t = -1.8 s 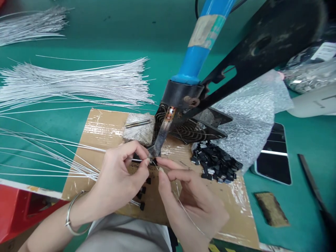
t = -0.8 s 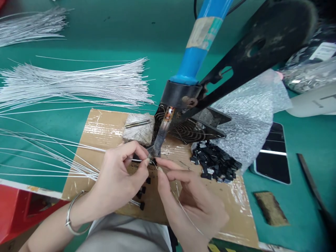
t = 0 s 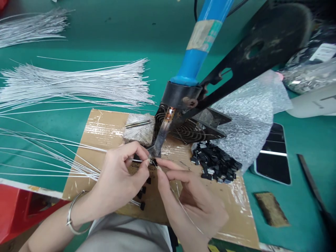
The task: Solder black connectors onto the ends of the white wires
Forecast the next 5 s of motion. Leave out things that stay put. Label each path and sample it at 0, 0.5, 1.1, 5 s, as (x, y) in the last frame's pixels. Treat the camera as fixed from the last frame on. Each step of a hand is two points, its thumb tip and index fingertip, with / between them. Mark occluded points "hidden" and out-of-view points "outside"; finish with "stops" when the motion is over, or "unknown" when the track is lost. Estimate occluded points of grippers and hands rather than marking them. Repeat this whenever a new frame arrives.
left hand: (145, 161)/(146, 167) (144, 162)/(146, 168) (145, 162)/(146, 167) (108, 108)/(111, 112)

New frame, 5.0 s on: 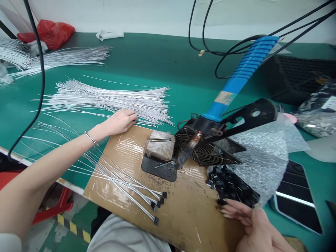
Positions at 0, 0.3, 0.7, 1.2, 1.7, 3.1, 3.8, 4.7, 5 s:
thin silver solder wire: hidden hidden hidden (205, 226) (194, 232) (202, 226) (200, 224) (200, 218) (198, 218)
pair of white wires: hidden hidden (82, 118) (90, 150) (99, 153) (114, 162) stops
left hand: (134, 121)/(134, 124) (134, 121)/(134, 127) (129, 121)/(126, 124) (127, 169)/(127, 178) (133, 185)/(128, 196) (166, 191)/(161, 202) stops

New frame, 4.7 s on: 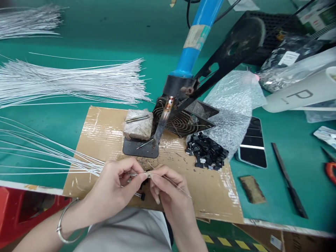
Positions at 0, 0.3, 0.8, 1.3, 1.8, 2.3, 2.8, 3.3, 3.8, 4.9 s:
thin silver solder wire: (177, 187) (176, 187) (176, 187) (174, 187) (174, 187) (175, 186) (174, 187) (176, 189) (213, 188) (191, 185)
small black connector: hidden hidden hidden hidden hidden hidden hidden hidden (187, 151) (159, 168)
left hand: (145, 173)/(141, 185) (144, 171)/(141, 183) (143, 171)/(142, 181) (144, 166)/(140, 177) (143, 168)/(141, 178) (143, 171)/(141, 182) (143, 169)/(141, 180) (142, 168)/(141, 178) (140, 167)/(142, 171) (143, 163)/(143, 168)
right hand: (153, 174)/(149, 179) (154, 174)/(148, 177) (154, 172)/(149, 175) (152, 171)/(147, 171) (151, 172)/(146, 174) (152, 173)/(149, 179) (152, 173)/(148, 176) (155, 171)/(147, 173) (191, 154)/(189, 152) (159, 163)/(161, 165)

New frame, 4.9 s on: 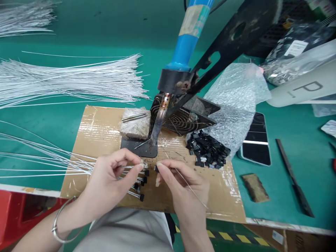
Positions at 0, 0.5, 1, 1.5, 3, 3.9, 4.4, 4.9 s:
thin silver solder wire: (190, 187) (183, 188) (183, 188) (186, 197) (183, 183) stops
pair of white wires: (79, 155) (80, 150) (81, 150) (83, 150) (84, 139) stops
small black connector: (156, 169) (149, 167) (148, 168) (150, 164) (151, 151) stops
left hand: (140, 164)/(140, 169) (143, 166)/(143, 172) (143, 167)/(143, 173) (144, 162)/(143, 168) (144, 150)/(144, 153) stops
right hand: (157, 164)/(158, 166) (151, 164)/(150, 168) (151, 163)/(150, 167) (175, 165)/(164, 152) (162, 160)/(165, 171) stops

